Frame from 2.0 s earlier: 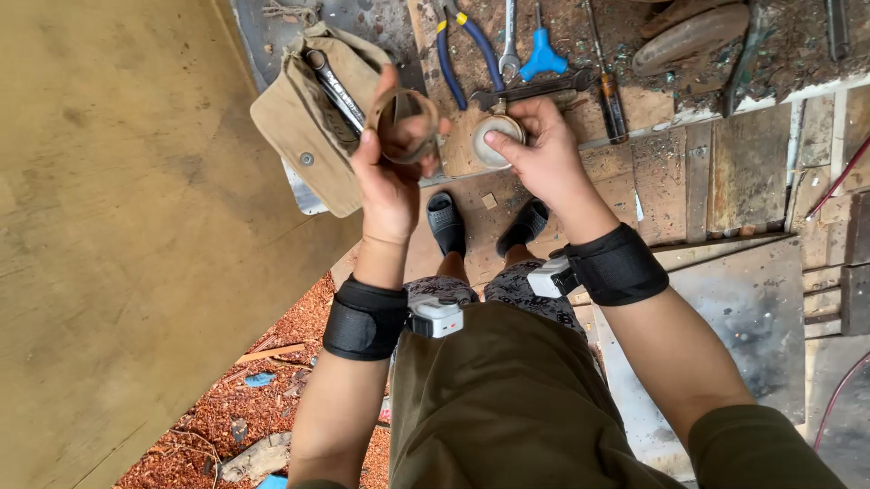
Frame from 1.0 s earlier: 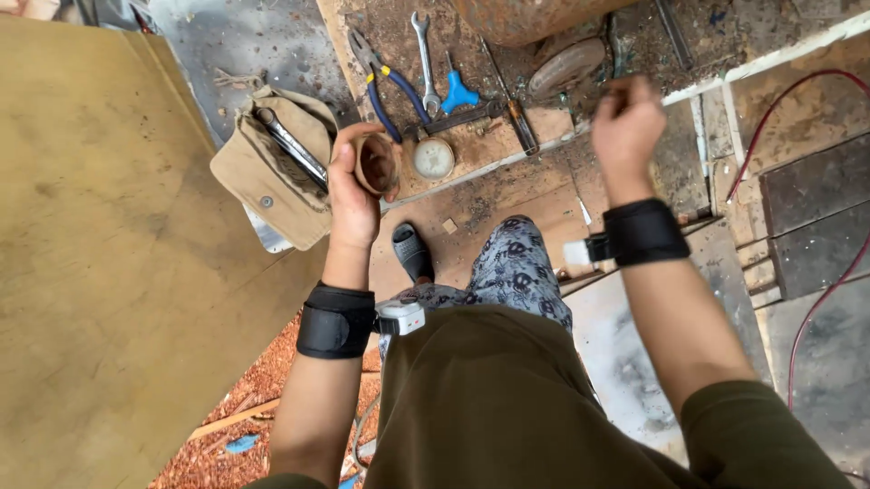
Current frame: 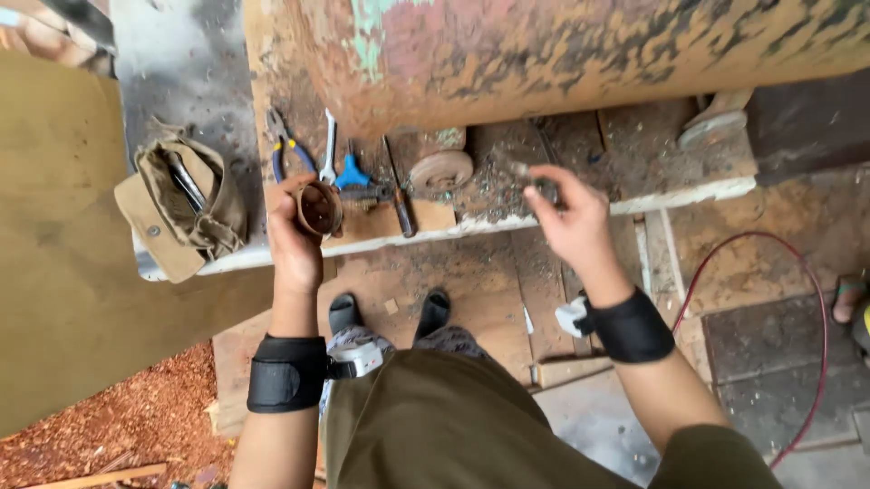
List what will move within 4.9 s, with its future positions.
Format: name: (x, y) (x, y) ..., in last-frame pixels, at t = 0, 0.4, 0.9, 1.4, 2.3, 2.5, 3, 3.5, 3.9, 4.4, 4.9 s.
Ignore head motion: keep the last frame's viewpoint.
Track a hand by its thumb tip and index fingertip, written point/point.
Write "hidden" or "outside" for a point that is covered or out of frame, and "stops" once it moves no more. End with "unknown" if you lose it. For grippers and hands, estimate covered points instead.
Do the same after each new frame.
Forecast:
round metal bezel ring: (319, 208) (307, 206) (213, 271) (168, 297) (197, 272) (202, 268) (180, 290) (192, 247) (212, 226) (244, 220) (236, 210)
green-handled paintbrush: (538, 185) (435, 205) (231, 296) (179, 344) (213, 223) (230, 187) (231, 192) (233, 197) (234, 201) (234, 215) (204, 227)
khaki canvas tool pouch: (179, 206) (179, 206) (179, 206) (179, 206) (177, 199) (186, 188) (221, 135) hidden hidden hidden hidden
left hand: (279, 197)/(313, 178) (254, 185)/(309, 177) (155, 261)/(213, 241) (105, 291)/(163, 267) (245, 272)/(205, 237) (222, 264)/(195, 250) (196, 279)/(179, 275) (219, 255)/(164, 226) (242, 244)/(178, 195) (257, 239)/(226, 208) (248, 233)/(216, 201)
right hand: (537, 189)/(541, 167) (410, 211)/(417, 198) (208, 304)/(197, 286) (172, 356)/(162, 344) (213, 241)/(217, 209) (221, 201)/(237, 179) (212, 104)/(236, 111) unknown

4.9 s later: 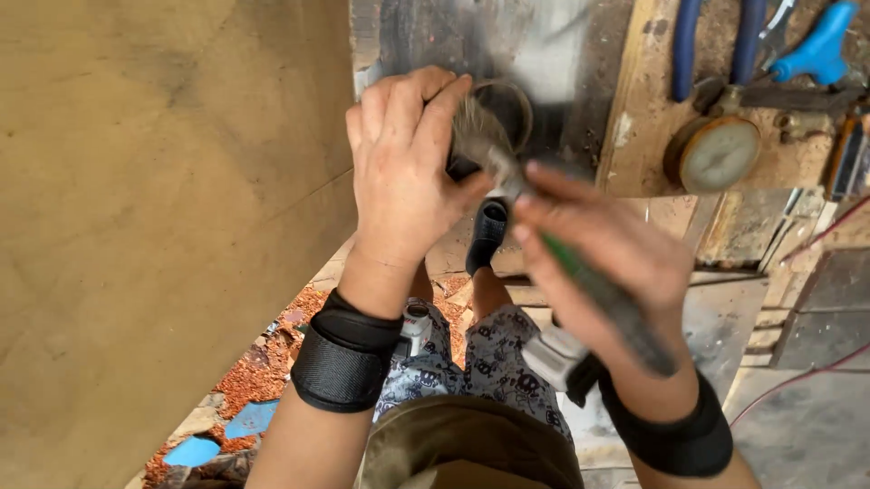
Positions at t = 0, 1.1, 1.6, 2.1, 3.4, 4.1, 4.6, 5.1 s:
round metal bezel ring: (495, 117) (524, 147) (515, 137) (538, 137) (520, 149) (499, 134) (498, 142) (518, 150)
green-handled paintbrush: (546, 234) (713, 264) (665, 262) (670, 240) (683, 185) (560, 237) (552, 238) (555, 247)
left hand: (491, 170)/(464, 85) (527, 164)/(509, 151) (516, 167)/(483, 152) (537, 152)/(524, 128) (493, 161)/(498, 149) (467, 164)/(477, 145) (475, 179)/(480, 166) (508, 113)/(513, 102)
right hand: (526, 211)/(536, 200) (660, 246)/(702, 209) (622, 235)/(648, 198) (630, 215)/(649, 185) (609, 191)/(615, 166) (532, 220)/(551, 203) (518, 221)/(532, 207) (530, 236)/(540, 211)

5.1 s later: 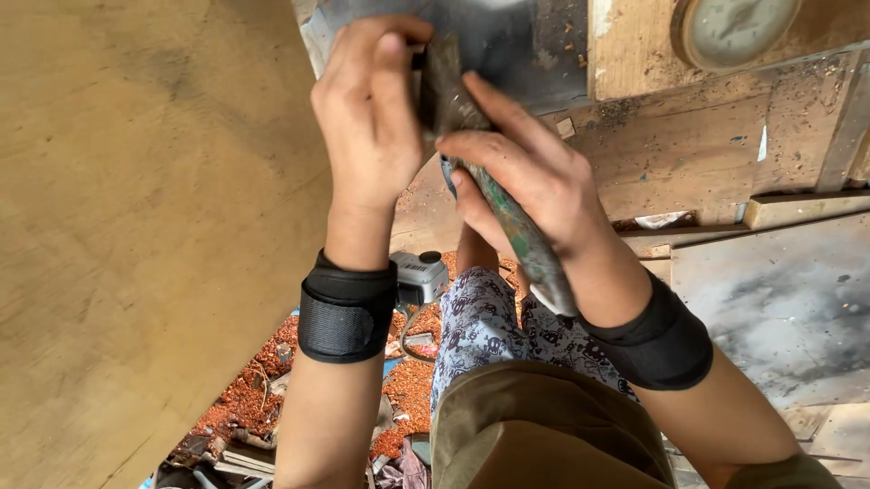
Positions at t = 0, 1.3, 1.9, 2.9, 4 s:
round metal bezel ring: (424, 75) (401, 92) (404, 93) stops
green-handled paintbrush: (487, 177) (487, 194) (480, 198) (494, 196) (488, 205)
left hand: (384, 36)/(412, 24) (348, 59)/(392, 32) (355, 67)/(393, 45) (357, 57)/(401, 47) (355, 59)/(403, 48)
right hand: (460, 169)/(459, 139) (465, 184)/(456, 176) (460, 194)/(450, 182) (460, 189)/(457, 184) (460, 187)/(460, 191)

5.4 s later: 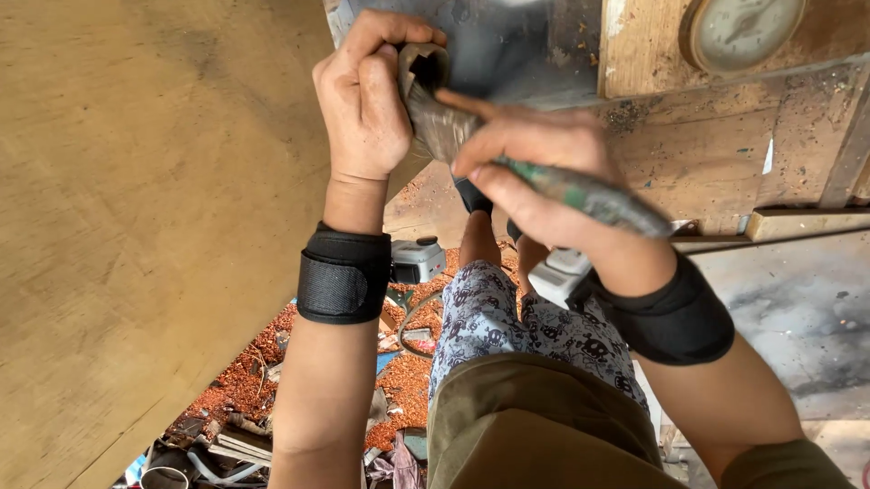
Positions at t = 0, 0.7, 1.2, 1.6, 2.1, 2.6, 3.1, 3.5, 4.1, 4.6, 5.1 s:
round metal bezel ring: (424, 76) (419, 81) (411, 32) (410, 41) (390, 58) (389, 67) (413, 47) (418, 40) (430, 44) (433, 44) (423, 35)
green-handled paintbrush: (514, 168) (562, 147) (571, 114) (479, 84) (478, 83) (486, 75) (514, 93) (533, 77) (562, 48) (537, 77) outside
left hand: (374, 48)/(420, 37) (382, 38)/(426, 37) (403, 56)/outside (454, 75)/(370, 8) (448, 77)/(367, 23) (438, 88)/(369, 25) (448, 96)/(376, 23) (445, 102)/(387, 23) (451, 110)/(404, 23) (445, 113)/(405, 17) (440, 84)/outside
right hand: (479, 156)/(474, 159) (513, 148)/(509, 143) (526, 99)/(561, 66) (436, 67)/(452, 37) (432, 70)/(440, 58) (463, 64)/(456, 58) (479, 85)/(502, 28) (463, 68)/(459, 16) (486, 47)/(474, 15) (481, 51)/(470, 2) (503, 11)/outside

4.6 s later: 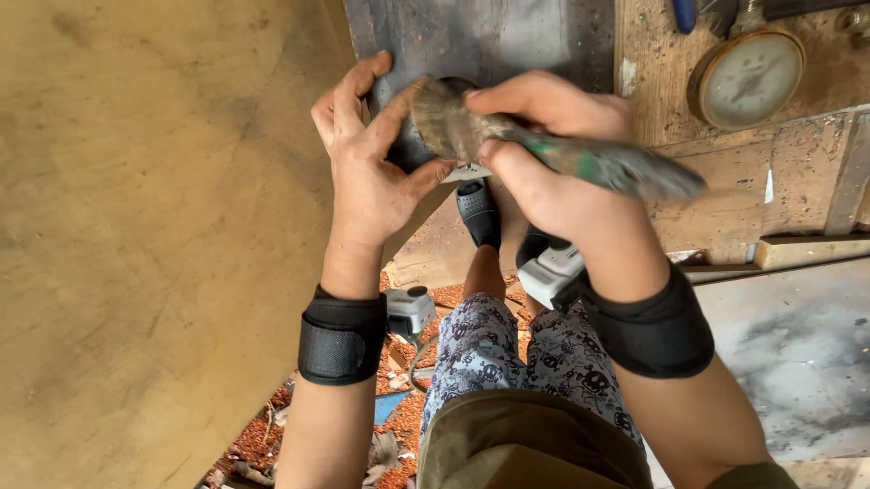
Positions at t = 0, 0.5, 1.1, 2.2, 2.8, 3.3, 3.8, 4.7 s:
green-handled paintbrush: (537, 145) (518, 44) hidden hidden hidden hidden hidden hidden
left hand: (455, 168)/(422, 94) (450, 144)/(402, 81) (594, 164)/(582, 146) outside unknown
right hand: (490, 126)/(481, 91) (503, 86)/(488, 26) outside outside outside outside outside outside

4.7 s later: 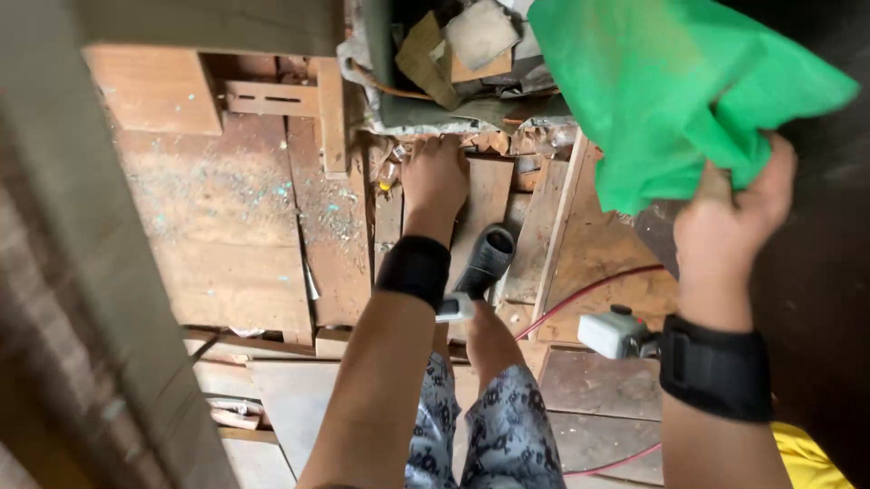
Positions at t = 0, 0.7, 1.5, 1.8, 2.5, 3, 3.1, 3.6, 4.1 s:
green fabric bag: (673, 88) (739, 163) (714, 188) (530, 136) (501, 65) (501, 65) (501, 65) hidden hidden
dark piece of sandpaper: hidden hidden (431, 111) (398, 167) (484, 283) (272, 324) (195, 315) (14, 330) outside
left hand: (463, 148)/(460, 137) (549, 76)/(538, 70) (417, 131)/(417, 126) (392, 188)/(391, 187) (450, 297)/(451, 285) (270, 339)/(279, 327) (216, 328)/(228, 324) (50, 341)/(62, 339) outside
right hand: (717, 148)/(745, 119) (763, 262)/(766, 249) (759, 298)/(796, 274) (585, 217)/(615, 180) (482, 292)/(488, 253) (228, 359)/(234, 272) (161, 340)/(162, 238) outside outside

